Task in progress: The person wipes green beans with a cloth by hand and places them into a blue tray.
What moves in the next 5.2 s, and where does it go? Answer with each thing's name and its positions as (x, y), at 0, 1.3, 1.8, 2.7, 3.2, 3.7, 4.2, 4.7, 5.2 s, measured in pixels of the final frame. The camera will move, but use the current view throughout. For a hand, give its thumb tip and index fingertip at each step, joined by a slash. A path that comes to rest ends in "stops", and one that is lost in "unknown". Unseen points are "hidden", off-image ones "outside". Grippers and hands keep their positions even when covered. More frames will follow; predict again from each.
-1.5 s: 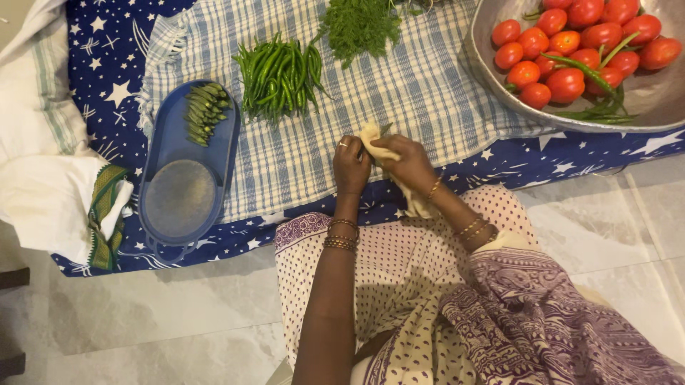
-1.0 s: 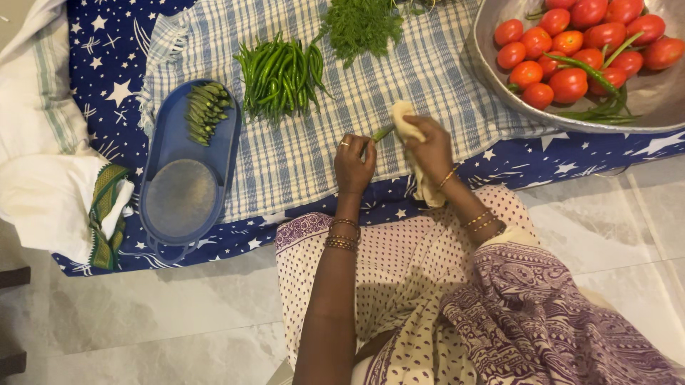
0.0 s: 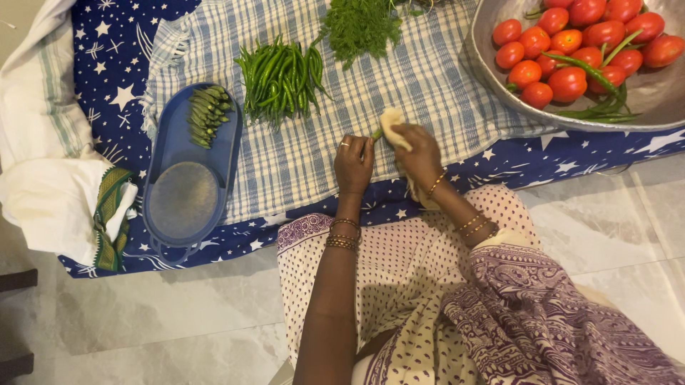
cream wiping cloth: (397, 135) (393, 151) (391, 143) (391, 137) (416, 133) (385, 141) (425, 127) (418, 121) (417, 120)
short green okra pod: (377, 134) hidden (373, 139) (374, 137) (381, 133) (381, 133) (381, 132) (376, 130) (227, 149)
left hand: (370, 140)/(367, 143) (366, 140)/(364, 145) (367, 139)/(364, 147) (371, 141)/(367, 145) (373, 142)/(368, 142) (372, 145)/(368, 142) (374, 142)/(369, 140) (370, 141)/(364, 137) (232, 160)/(233, 162)
right hand: (397, 146)/(393, 130) (398, 160)/(389, 139) (393, 154)/(386, 133) (394, 152)/(385, 134) (417, 138)/(411, 111) (388, 154)/(378, 138) (425, 127)/(423, 104) (420, 125)/(416, 105) (419, 129)/(415, 111)

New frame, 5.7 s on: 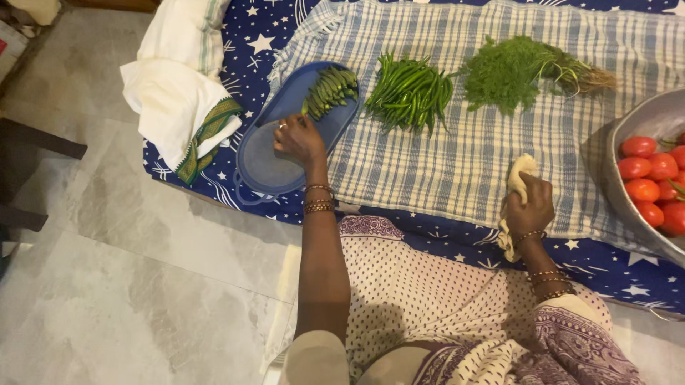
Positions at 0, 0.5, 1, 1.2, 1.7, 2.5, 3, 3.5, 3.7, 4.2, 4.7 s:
cream wiping cloth: (519, 182) (519, 180) (519, 181) (519, 181) (524, 180) (504, 174) (509, 175) (500, 179) (503, 181) (486, 241) (499, 188)
long green chili-like bean: outside outside outside outside outside outside outside (663, 200) (681, 200) (568, 159) (478, 172)
left hand: (305, 116)/(299, 118) (309, 111)/(305, 113) (318, 113)/(314, 110) (319, 113)/(316, 110) (436, 165)/(430, 160) (474, 201)/(467, 183) outside (677, 248)/(673, 248) outside (548, 164)/(549, 164) (449, 185)/(446, 177)
right hand: (517, 193)/(521, 175) (517, 190)/(522, 175) (518, 192)/(521, 175) (517, 192)/(521, 175) (520, 191)/(525, 175) (497, 185)/(508, 169) (500, 189)/(512, 173) (496, 194)/(506, 176) stops

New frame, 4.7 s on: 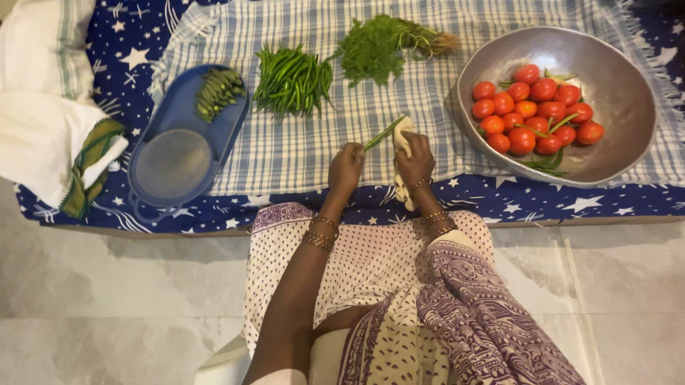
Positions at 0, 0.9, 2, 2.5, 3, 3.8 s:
cream wiping cloth: (401, 144) (364, 139) (411, 124) (378, 138) (409, 126) (419, 127)
right hand: (402, 150)/(403, 135) (366, 156)/(362, 141) (409, 135)/(414, 118) (384, 156)/(380, 142) (408, 136)/(411, 122) (418, 139)/(422, 123)

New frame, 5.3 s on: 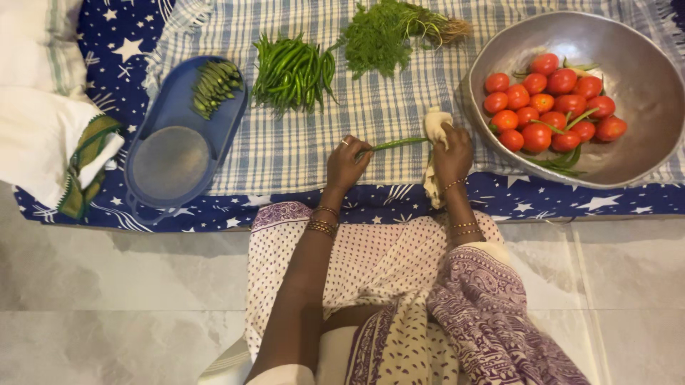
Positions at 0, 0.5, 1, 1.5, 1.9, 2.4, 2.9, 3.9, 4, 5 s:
cream wiping cloth: (437, 132) (442, 126) (369, 149) (385, 147) (417, 141) (425, 137) (405, 145) (437, 140) (436, 141) (420, 136)
right hand: (439, 142)/(442, 126) (440, 137)/(444, 118) (375, 171)/(368, 154) (388, 164)/(386, 147) (419, 156)/(419, 139) (428, 157)/(428, 140) (400, 162)/(401, 146) (434, 158)/(436, 143) (434, 159)/(437, 143) (416, 156)/(418, 140)

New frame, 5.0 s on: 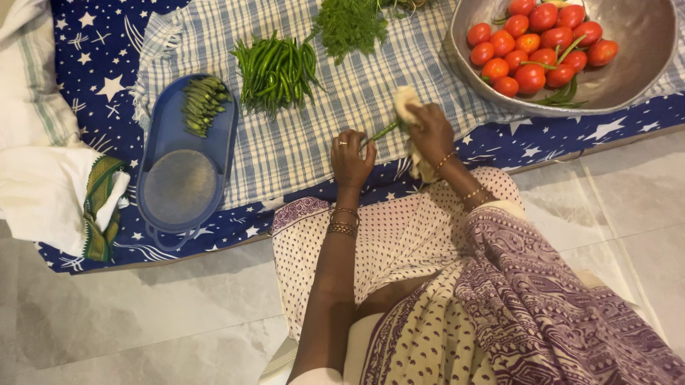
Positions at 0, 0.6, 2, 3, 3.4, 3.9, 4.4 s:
cream wiping cloth: (408, 109) (414, 106) (379, 130) (414, 91) (410, 100) (372, 135) (379, 129)
long green chili-like bean: (386, 129) (389, 127) (394, 113) (385, 119) (385, 118) (387, 115) (411, 124)
right hand: (409, 129)/(407, 113) (421, 125)/(414, 106) (385, 151)/(378, 134) (418, 106)/(412, 92) (416, 118)/(409, 99) (374, 154)/(369, 137) (380, 144)/(374, 131)

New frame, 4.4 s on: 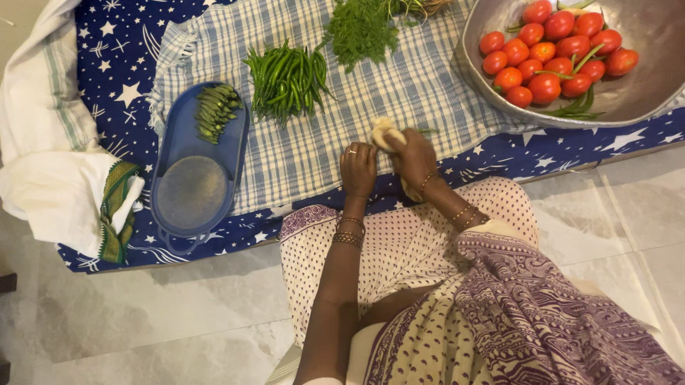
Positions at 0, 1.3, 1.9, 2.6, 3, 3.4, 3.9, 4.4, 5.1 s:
cream wiping cloth: (386, 136) (423, 115) (426, 116) (423, 119) (423, 119) (424, 118) (420, 117) (415, 113) (415, 110)
long green chili-like bean: (420, 132) (391, 133) (283, 123) (248, 88) (255, 89) (256, 87) hidden hidden hidden
left hand: (374, 148)/(369, 150) (363, 147)/(363, 150) (279, 143)/(290, 144) (240, 104)/(248, 107) (250, 109)/(255, 111) (250, 108)/(252, 108) (290, 140)/(285, 138) (405, 132)/(400, 124) (554, 124)/(547, 112)
right hand: (387, 151)/(382, 139) (433, 128)/(427, 113) (434, 130)/(429, 114) (433, 134)/(427, 116) (432, 135)/(426, 117) (433, 134)/(429, 116) (427, 133)/(425, 113) stops

